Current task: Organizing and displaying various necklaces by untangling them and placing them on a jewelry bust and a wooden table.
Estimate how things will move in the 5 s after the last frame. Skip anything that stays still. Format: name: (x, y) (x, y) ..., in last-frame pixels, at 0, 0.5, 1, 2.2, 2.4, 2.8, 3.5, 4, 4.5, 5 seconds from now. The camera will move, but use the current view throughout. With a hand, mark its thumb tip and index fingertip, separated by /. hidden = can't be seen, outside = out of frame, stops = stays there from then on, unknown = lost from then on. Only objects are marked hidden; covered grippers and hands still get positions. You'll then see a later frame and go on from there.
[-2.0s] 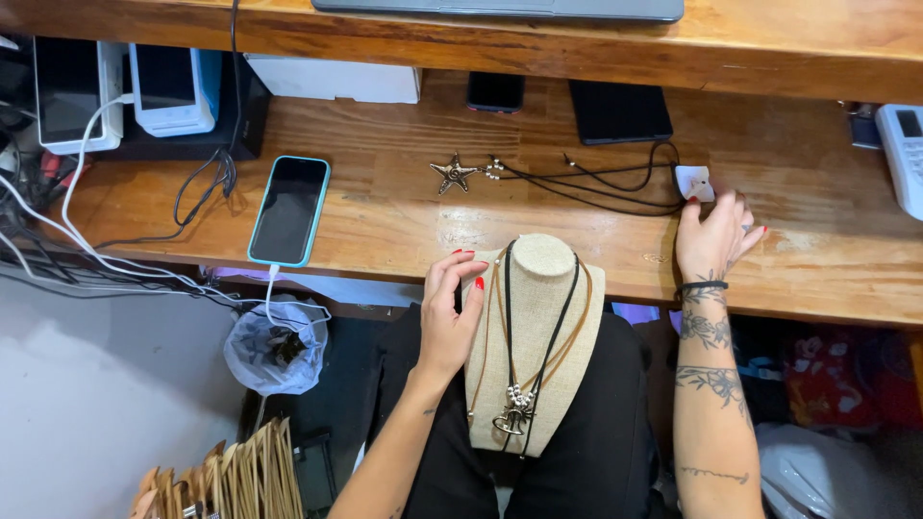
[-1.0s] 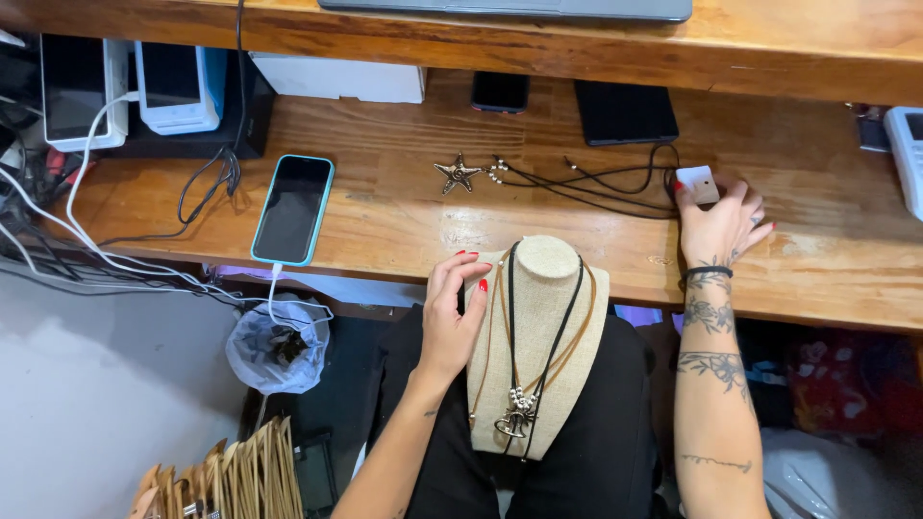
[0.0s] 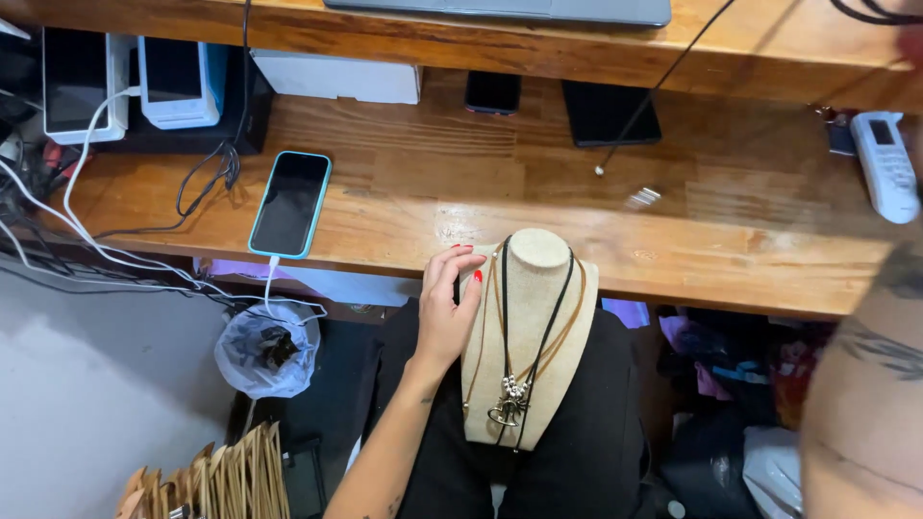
black cord necklace with starfish pendant: (576, 211) (613, 287) (676, 414) (512, 310) (514, 304) (507, 344) stops
left hand: (476, 277)/(482, 260) (507, 297)/(511, 278) (624, 461)/(607, 315) (509, 196)/(510, 201) (499, 210)/(504, 203) (476, 218)/(480, 214) (479, 226)/(482, 233) (455, 219)/(463, 224) stops

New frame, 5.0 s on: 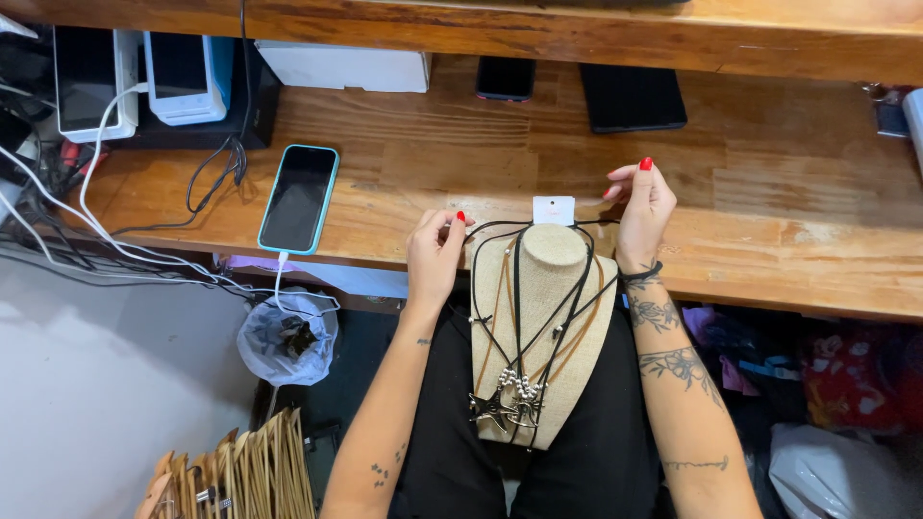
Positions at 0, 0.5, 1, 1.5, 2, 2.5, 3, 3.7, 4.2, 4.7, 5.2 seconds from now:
black cord necklace with starfish pendant: (516, 356) (516, 356) (516, 356) (516, 356) (516, 356) (515, 358) (514, 358) (522, 352) (682, 447) (670, 339) (602, 190)
left hand: (460, 218)/(469, 225) (459, 220)/(468, 227) (459, 219)/(469, 226) (458, 220)/(468, 226) (458, 219)/(468, 226) (459, 220)/(468, 227) (458, 220)/(468, 227) (531, 222)/(535, 176) (711, 400)/(665, 402) (622, 65)/(637, 55) (464, 113)/(472, 122)
right hand: (648, 159)/(610, 176) (608, 163)/(598, 173) (568, 186)/(577, 175) (554, 200)/(568, 177) (552, 208)/(564, 176) (550, 213)/(560, 178) (550, 221)/(558, 193) (588, 204)/(601, 196) (675, 448)/(589, 317) (633, 408)/(619, 429) (677, 218)/(664, 247)

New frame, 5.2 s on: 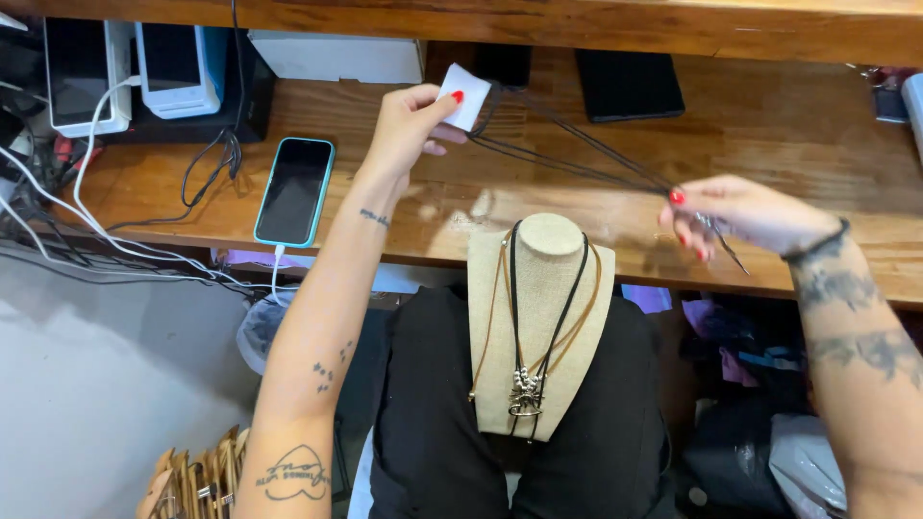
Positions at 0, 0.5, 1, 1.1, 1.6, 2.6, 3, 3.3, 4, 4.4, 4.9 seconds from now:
black cord necklace with starfish pendant: (598, 170) (542, 148) (533, 148) stops
black cord necklace with open metal pendant: (531, 346) (531, 346) (531, 346) (531, 346) (527, 341) (520, 364) (587, 312) (625, 179) (597, 163) stops
left hand: (460, 97)/(468, 106) (415, 118)/(406, 122) (426, 117)/(418, 107) (460, 144)/(459, 143) (533, 205)/(529, 227) (559, 424)/(602, 381) (508, 407)/(542, 416) (482, 219)/(477, 241) (545, 167)/(530, 178) (539, 162)/(535, 162) (532, 201)/(512, 221)
right hand: (674, 201)/(661, 230) (589, 164)/(589, 168) (601, 150)/(594, 132) (611, 151)/(600, 133) (571, 210)/(553, 209) (618, 331)/(615, 321) (754, 222)/(755, 204) (798, 144)/(816, 110) (729, 149)/(738, 173) (733, 153)/(757, 155) (768, 160)/(782, 154)

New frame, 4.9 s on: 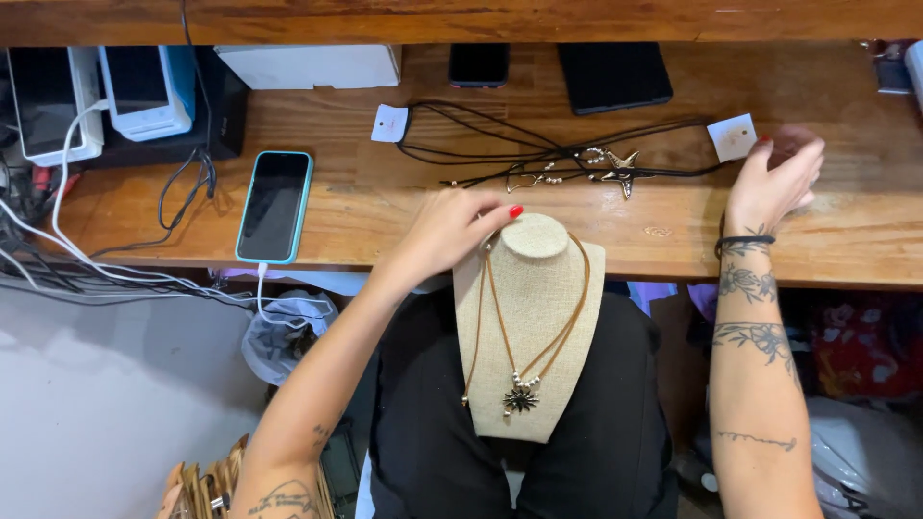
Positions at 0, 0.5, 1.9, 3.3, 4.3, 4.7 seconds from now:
brown cord necklace with sun pendant: (524, 353) (518, 373) (607, 368) (526, 207) stops
left hand: (516, 208)/(498, 229) (494, 256)/(503, 230) (547, 244)/(556, 221) (413, 185)/(411, 177) (412, 187)/(406, 190) (412, 188)/(406, 193)
right hand: (766, 146)/(781, 140) (759, 164)/(769, 153) (603, 440)/(570, 447) (603, 209)/(633, 211) (684, 203)/(663, 236) (681, 203)/(661, 237)

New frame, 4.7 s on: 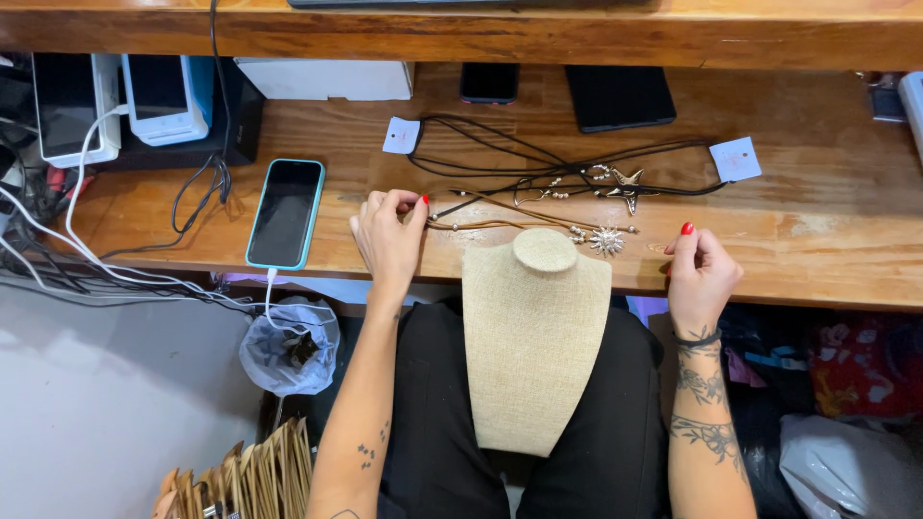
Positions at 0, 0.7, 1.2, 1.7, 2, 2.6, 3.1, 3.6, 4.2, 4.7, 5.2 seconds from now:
brown cord necklace with sun pendant: (537, 222) (537, 222) (537, 222) (537, 222) (533, 217) (597, 230) (655, 237) (838, 370) (519, 383) (518, 356) (521, 361)
left hand: (424, 201)/(418, 205) (423, 203)/(417, 209) (421, 204)/(417, 208) (424, 203)/(420, 205) (433, 189)/(429, 187) (612, 206)/(608, 199) (702, 224)/(704, 215) (825, 482)/(837, 472) (525, 317)/(521, 319) (514, 245)/(504, 247) (511, 249)/(519, 241)
right hand: (688, 222)/(667, 255) (687, 225)/(666, 255) (686, 225)/(666, 256) (685, 226)/(666, 257) (684, 227)/(665, 258) (607, 225)/(632, 170) (747, 174)/(738, 167) outside (577, 300)/(572, 303) (541, 228)/(535, 219) (584, 235)/(562, 226)

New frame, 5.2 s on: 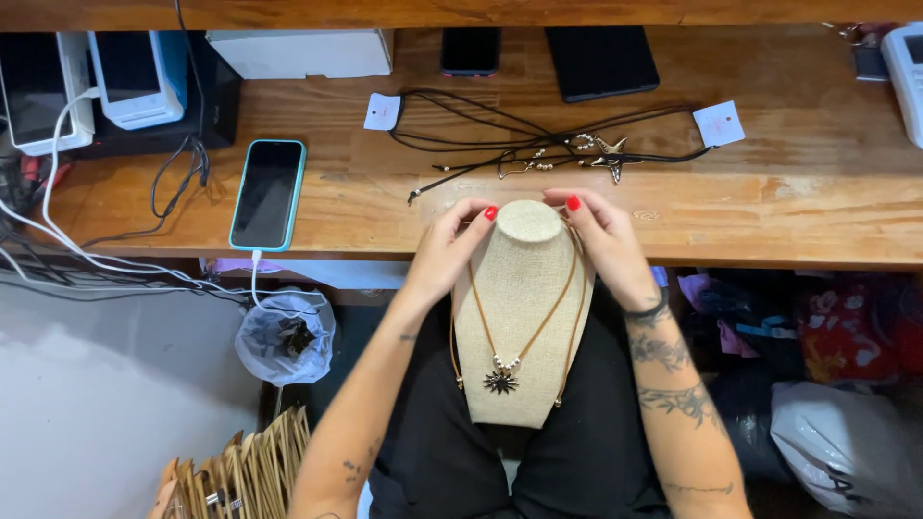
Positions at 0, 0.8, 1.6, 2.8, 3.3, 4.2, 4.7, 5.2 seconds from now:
black cord necklace with open metal pendant: (570, 148) (570, 148) (570, 148) (588, 97) (566, 182) (533, 310) (523, 309) (527, 317)
left hand: (495, 212)/(503, 206) (472, 152)/(487, 146) (446, 146)/(460, 144) (406, 144)/(421, 138) (664, 356)/(664, 217) (502, 333)/(500, 335) (485, 289)/(475, 283) (453, 270)/(448, 284)
right hand: (567, 196)/(545, 189) (668, 173)/(641, 170) (724, 140)/(759, 121) outside unknown

